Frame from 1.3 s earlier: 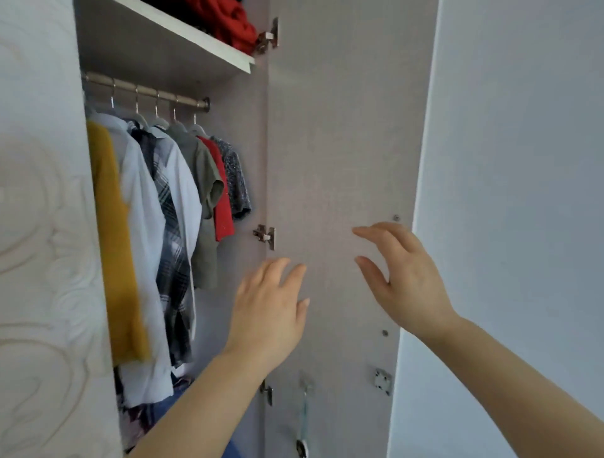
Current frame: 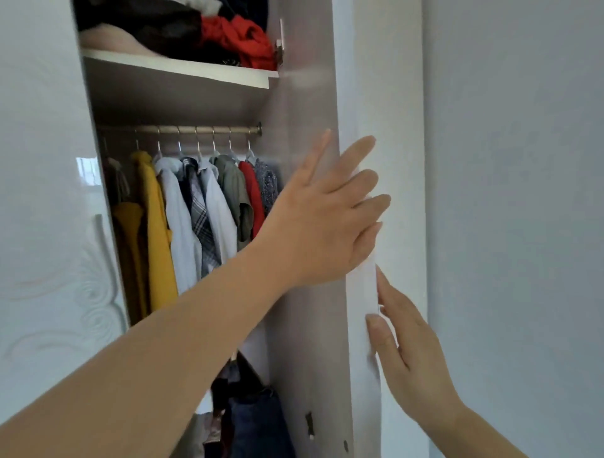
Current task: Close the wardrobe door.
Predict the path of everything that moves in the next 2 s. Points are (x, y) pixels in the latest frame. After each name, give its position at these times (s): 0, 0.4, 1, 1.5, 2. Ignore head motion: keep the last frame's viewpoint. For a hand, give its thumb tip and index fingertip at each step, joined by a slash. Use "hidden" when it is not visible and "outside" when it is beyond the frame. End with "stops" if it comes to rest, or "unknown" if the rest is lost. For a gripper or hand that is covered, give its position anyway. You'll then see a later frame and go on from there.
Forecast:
white wardrobe door with gold swirls: (328, 241) (208, 243) (175, 231) (174, 239) (180, 241)
left hand: (371, 213)/(368, 202) (173, 227)/(187, 202) (119, 232)/(124, 213) (129, 231)/(125, 210) (127, 233)/(122, 209)
right hand: (370, 312)/(369, 260) (167, 345)/(185, 277) (118, 296)/(132, 264) (132, 289)/(138, 266) (135, 290)/(139, 266)

